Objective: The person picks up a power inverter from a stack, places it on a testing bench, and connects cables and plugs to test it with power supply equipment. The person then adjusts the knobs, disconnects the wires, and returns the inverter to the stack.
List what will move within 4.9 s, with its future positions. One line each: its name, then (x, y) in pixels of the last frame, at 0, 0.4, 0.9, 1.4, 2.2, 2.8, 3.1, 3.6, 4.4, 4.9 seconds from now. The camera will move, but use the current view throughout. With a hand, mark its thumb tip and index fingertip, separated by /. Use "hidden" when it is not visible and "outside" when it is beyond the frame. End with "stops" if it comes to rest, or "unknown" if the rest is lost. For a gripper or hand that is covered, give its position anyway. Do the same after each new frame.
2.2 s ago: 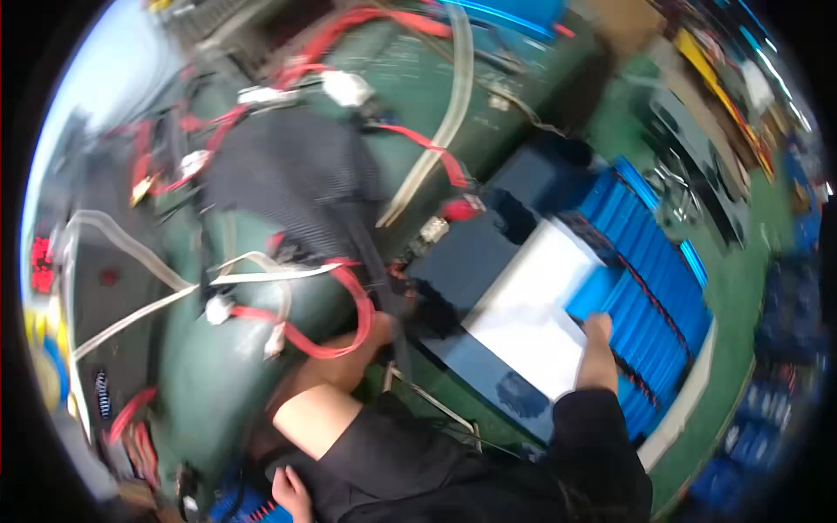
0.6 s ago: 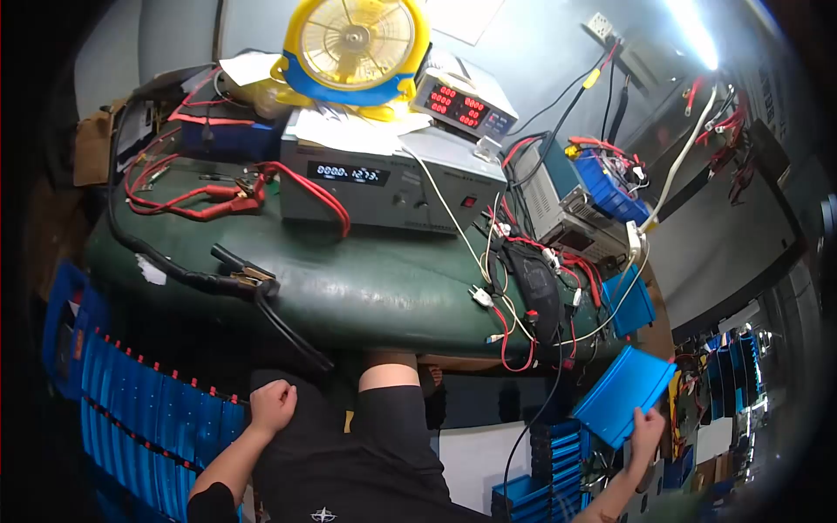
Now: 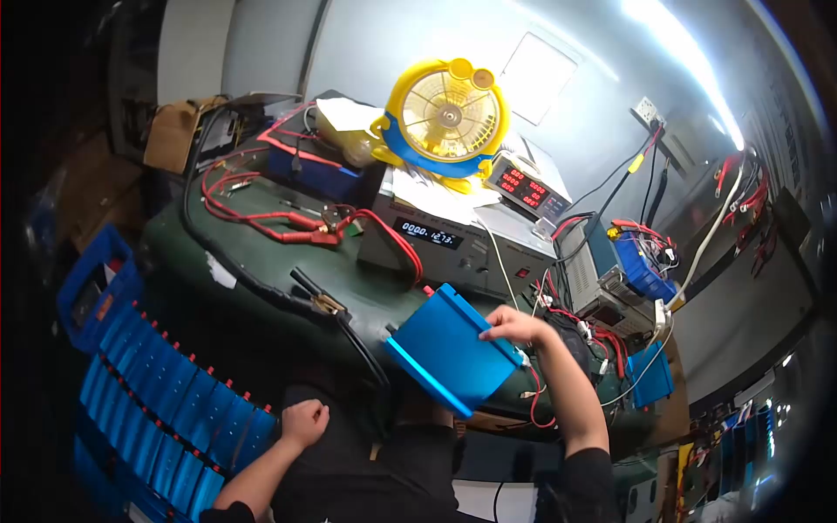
blue power inverter: (454, 349) (462, 326) (471, 329) (462, 341) (460, 333) stops
thick red cable: (396, 235) (396, 235) (396, 235) (396, 235) (396, 235) (402, 232) (405, 231) (401, 216) (402, 232) (407, 239)
left hand: (326, 409)/(320, 415) (339, 400)/(334, 403) (419, 315)/(422, 299) (394, 303)/(396, 316) (410, 292)/(406, 299) (414, 295)/(406, 302) (413, 296)/(408, 295) stops
right hand: (482, 337)/(489, 339) (545, 333)/(539, 323) (529, 369)/(537, 357) (522, 377)/(528, 359) (434, 281)/(442, 268) (421, 273)/(426, 275) (423, 272)/(430, 271) (428, 263)/(432, 263) (421, 282)/(431, 286) (421, 281)/(432, 284)

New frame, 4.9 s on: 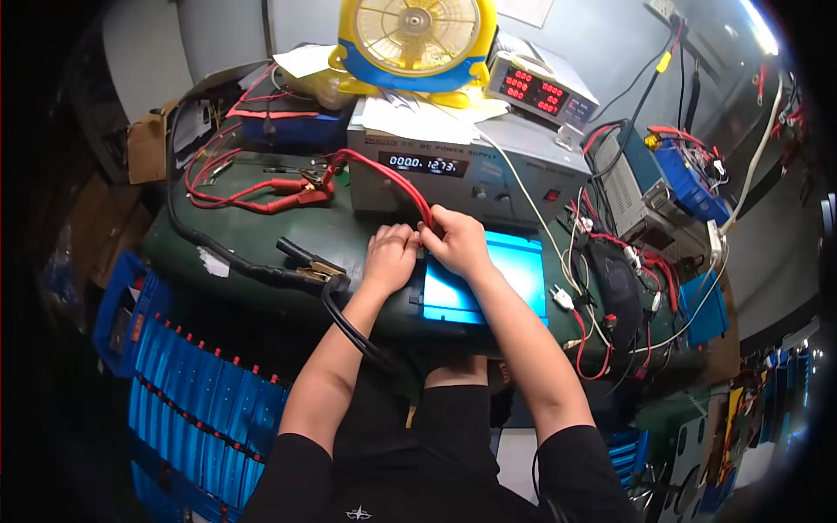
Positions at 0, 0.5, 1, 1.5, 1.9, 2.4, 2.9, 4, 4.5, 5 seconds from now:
thick black cable: (353, 333) (353, 333) (353, 333) (353, 333) (353, 333) (353, 333) (353, 333) (361, 345) (383, 255) (373, 282)
left hand: (417, 237)/(409, 241) (414, 239)/(411, 237) (417, 238)/(411, 239) (419, 249)/(416, 229) (411, 250)/(405, 245) (404, 257)/(404, 254) (414, 282)/(410, 278) (411, 276)/(411, 280) (410, 277)/(407, 281) (385, 373)/(386, 369)
right hand: (422, 224)/(437, 225) (421, 230)/(435, 228) (423, 233)/(431, 228) (419, 232)/(427, 226) (416, 231)/(427, 226) (416, 232)/(424, 229) (413, 231)/(429, 228) (387, 392)/(382, 362) (444, 277)/(449, 268) (428, 274)/(428, 260)

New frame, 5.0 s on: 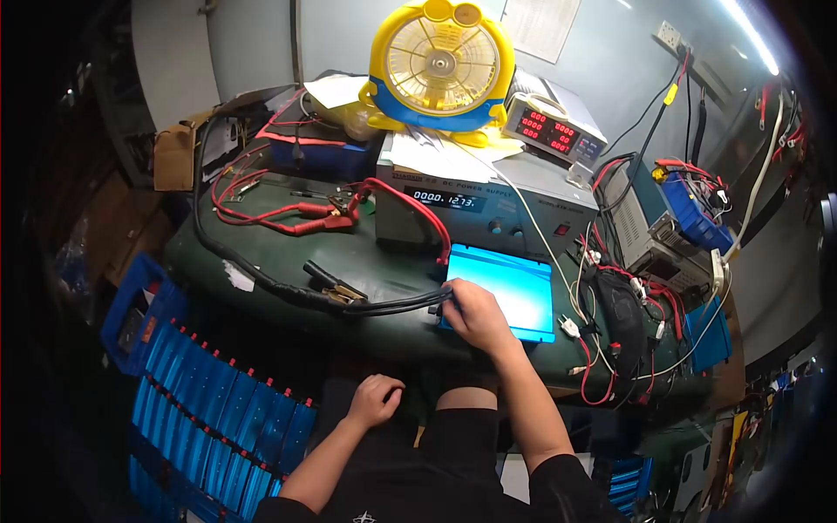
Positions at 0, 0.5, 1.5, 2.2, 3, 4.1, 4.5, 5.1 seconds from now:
thick black cable: (396, 306) (400, 296) (384, 321) (384, 327) (390, 305) (394, 311) (408, 306) (411, 312)
left hand: (399, 392)/(400, 388) (409, 380)/(408, 382) (427, 309)/(419, 312) (427, 303)/(418, 311) (426, 306)/(421, 308) (430, 318)/(431, 304) (428, 311)/(425, 312) (430, 313)/(426, 310)

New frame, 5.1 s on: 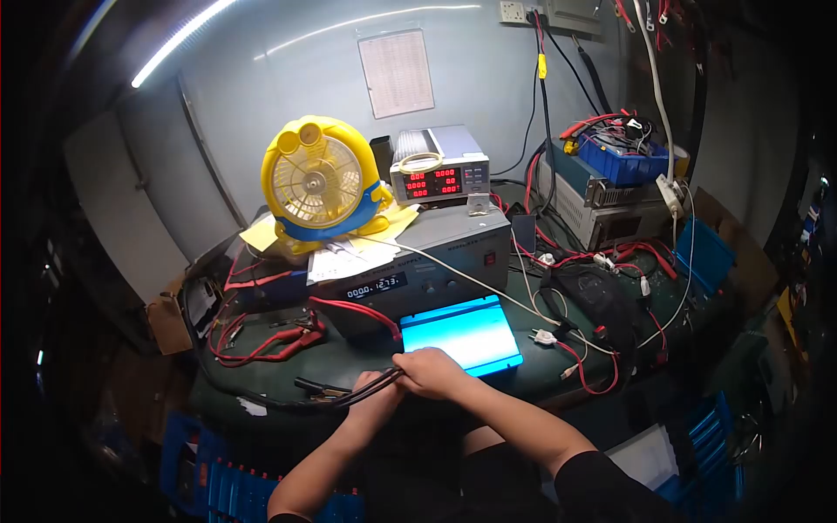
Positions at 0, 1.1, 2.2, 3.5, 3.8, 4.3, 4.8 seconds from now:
blue power inverter: (460, 340) (460, 340) (454, 345) (461, 358) stops
white USB plug with cord: (569, 371) (569, 371) (566, 372) (530, 361) stops
left hand: (401, 383)/(397, 382) (394, 388)/(392, 388) (522, 375)/(519, 351) (531, 312)/(517, 321) (528, 310)/(513, 319) stops
right hand: (397, 375)/(405, 368) (398, 374)/(404, 367) (572, 374)/(572, 365) (537, 363)/(539, 357) (533, 366)/(536, 360) (527, 368)/(529, 362) (579, 351)/(581, 327)

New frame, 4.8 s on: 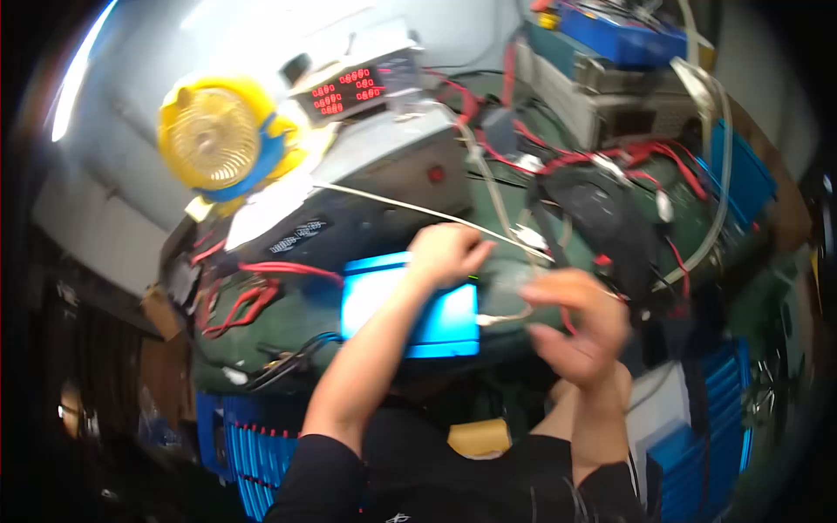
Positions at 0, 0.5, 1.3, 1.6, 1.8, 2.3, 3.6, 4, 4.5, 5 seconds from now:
white power plug with red wire: (530, 238) (530, 238) (530, 238) (530, 238) (530, 238) (531, 238) (486, 289) stops
black smartphone: (500, 131) (500, 131) (500, 131) (500, 131) (500, 131) (500, 131) (500, 131) (500, 131) (500, 131) (512, 116)
left hand: (490, 247)/(473, 250) (487, 248)/(468, 253) (484, 250)/(469, 253) (488, 248)/(472, 251) (488, 247)/(471, 252) (486, 246)/(491, 219) (492, 240)/(479, 252) (491, 240)/(476, 250) (483, 244)/(473, 252) (477, 245)/(469, 255)
right hand: (533, 345)/(539, 305) (585, 455)/(575, 445) (581, 444)/(567, 453) (567, 291)/(553, 295) (537, 260)/(538, 256) (522, 261)/(527, 240) (496, 297)/(491, 278) (491, 301)/(484, 283) (515, 110)/(514, 107) (509, 119)/(516, 116)

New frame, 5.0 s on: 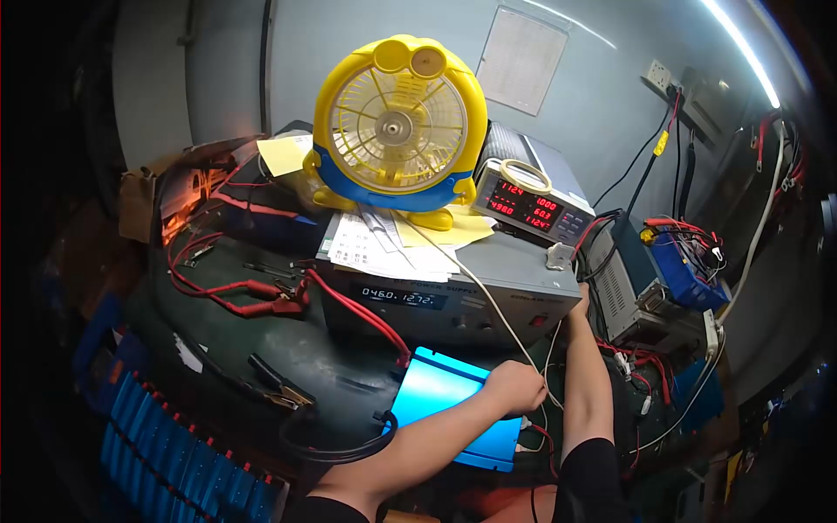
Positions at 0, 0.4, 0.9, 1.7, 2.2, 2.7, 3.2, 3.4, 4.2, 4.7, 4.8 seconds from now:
black smartphone: (586, 295) (604, 293) (594, 321) (592, 343) (595, 357) (595, 357) (595, 357) (596, 358) (600, 360) (597, 337) (593, 339)
right hand: (570, 287)/(574, 287) (620, 289)/(604, 274) (616, 315)/(595, 300) (613, 319)/(608, 321) unknown

